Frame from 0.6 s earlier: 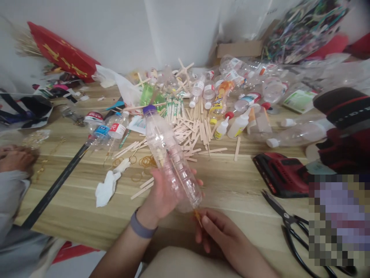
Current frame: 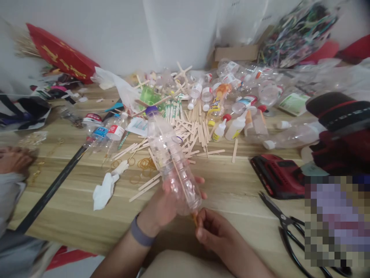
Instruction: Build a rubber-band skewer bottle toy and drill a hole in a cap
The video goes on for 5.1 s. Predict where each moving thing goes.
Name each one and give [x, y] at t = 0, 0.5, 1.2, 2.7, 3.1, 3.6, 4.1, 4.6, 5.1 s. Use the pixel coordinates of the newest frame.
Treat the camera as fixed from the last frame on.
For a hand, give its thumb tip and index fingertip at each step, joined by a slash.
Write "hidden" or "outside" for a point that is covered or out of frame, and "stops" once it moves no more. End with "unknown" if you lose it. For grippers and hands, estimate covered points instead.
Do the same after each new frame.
clear bottle toy with purple cap and skewer: [173, 163] [178, 175] [168, 175] [158, 174] [154, 175] [130, 166] [146, 170] [164, 163] [164, 164]
purple pull ring on string: hidden hidden [219, 167] [237, 183] [260, 183] [257, 189] [254, 194] hidden hidden
left hand: [167, 183]/[189, 162] [167, 185]/[192, 183] [158, 183]/[178, 182] [148, 185]/[172, 182] [141, 185]/[167, 181] [119, 177]/[143, 169] [134, 184]/[160, 176] [161, 176]/[174, 169] [165, 177]/[176, 171]
right hand: [195, 228]/[201, 235] [195, 153]/[190, 158] [222, 163]/[231, 169] [242, 180]/[249, 189] [263, 178]/[271, 190] unknown

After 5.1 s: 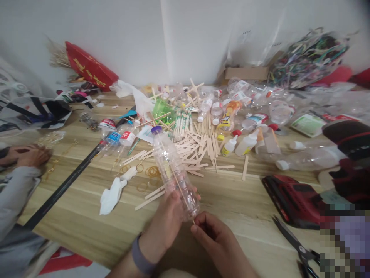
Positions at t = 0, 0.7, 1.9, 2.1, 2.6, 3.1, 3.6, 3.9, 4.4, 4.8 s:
clear bottle toy with purple cap and skewer: [175, 175] [173, 174] [170, 173] [168, 174] [166, 174] [167, 174] [168, 174] [168, 174] stops
left hand: [177, 188]/[186, 183] [174, 189]/[182, 178] [171, 191]/[179, 175] [170, 188]/[179, 176] [168, 191]/[178, 176] [169, 190]/[178, 175] [170, 192]/[180, 176] [169, 191]/[180, 176] [173, 193]/[182, 176] [172, 193]/[182, 177]
right hand: [188, 224]/[197, 234] [198, 222]/[196, 241] [199, 221]/[195, 241] [195, 226]/[197, 236] [202, 223]/[194, 233] [197, 228]/[194, 241] [199, 230]/[200, 240] [201, 227]/[196, 242] [200, 229]/[200, 245] [197, 231]/[196, 252]

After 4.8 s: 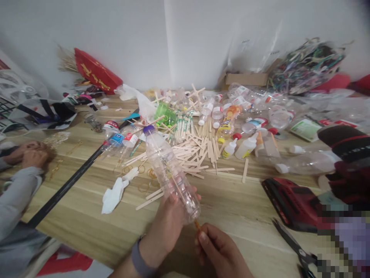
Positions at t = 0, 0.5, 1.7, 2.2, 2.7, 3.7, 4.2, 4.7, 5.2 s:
clear bottle toy with purple cap and skewer: [172, 175] [188, 189] [152, 171] [157, 174] [158, 172] [171, 189] [157, 181] [165, 182] [177, 171]
purple pull ring on string: hidden [206, 168] [303, 222] [285, 214] [236, 216] [241, 209] [273, 223] [238, 222] [208, 220]
left hand: [173, 191]/[183, 178] [180, 196]/[199, 197] [141, 181]/[163, 179] [149, 182]/[166, 180] [149, 179]/[168, 178] [154, 189]/[182, 196] [143, 185]/[171, 189] [151, 187]/[177, 188] [178, 185]/[186, 176]
right hand: [197, 230]/[196, 252] [213, 178]/[215, 165] [309, 218]/[314, 237] [288, 209]/[293, 232] [242, 210]/[245, 231] [248, 203]/[249, 224] [265, 217]/[274, 244] unknown

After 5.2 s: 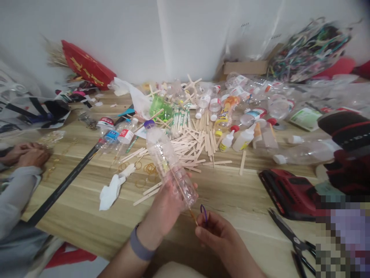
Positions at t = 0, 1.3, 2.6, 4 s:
purple pull ring on string: [203, 213] [211, 218] [204, 211] [205, 217]
right hand: [196, 226]/[198, 226] [208, 216]/[194, 230] [204, 215]/[194, 225] [206, 216]/[196, 210]

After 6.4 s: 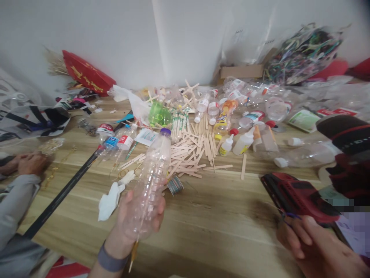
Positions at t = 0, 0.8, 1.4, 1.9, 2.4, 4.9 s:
clear bottle toy with purple cap and skewer: [149, 187] [159, 198] [163, 201] [144, 192] [156, 196] [163, 207]
purple pull ring on string: [291, 216] [204, 194] [216, 193] [253, 206] [296, 222] [202, 188]
left hand: [132, 191]/[164, 183] [141, 196]/[175, 194] [143, 197]/[178, 195] [126, 193]/[161, 186] [137, 194]/[171, 191] [139, 217]/[166, 206]
right hand: [295, 212]/[304, 245] [207, 187]/[211, 213] [221, 186]/[226, 211] unknown

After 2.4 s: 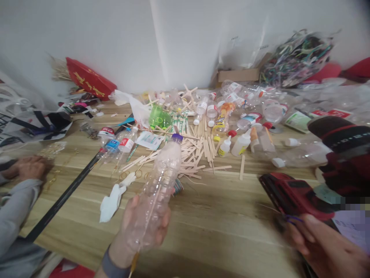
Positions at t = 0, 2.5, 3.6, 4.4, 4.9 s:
clear bottle toy with purple cap and skewer: [156, 196] [163, 208] [165, 192] [172, 208] [181, 190]
purple pull ring on string: [294, 220] [201, 189] stops
left hand: [139, 194]/[171, 191] [140, 216]/[167, 206] [146, 200]/[176, 193] [167, 173]/[181, 182] [170, 161]/[181, 164]
right hand: [293, 211]/[294, 237] [209, 198]/[213, 216] [217, 210]/[212, 201] [194, 191]/[193, 198] [216, 206]/[212, 198]

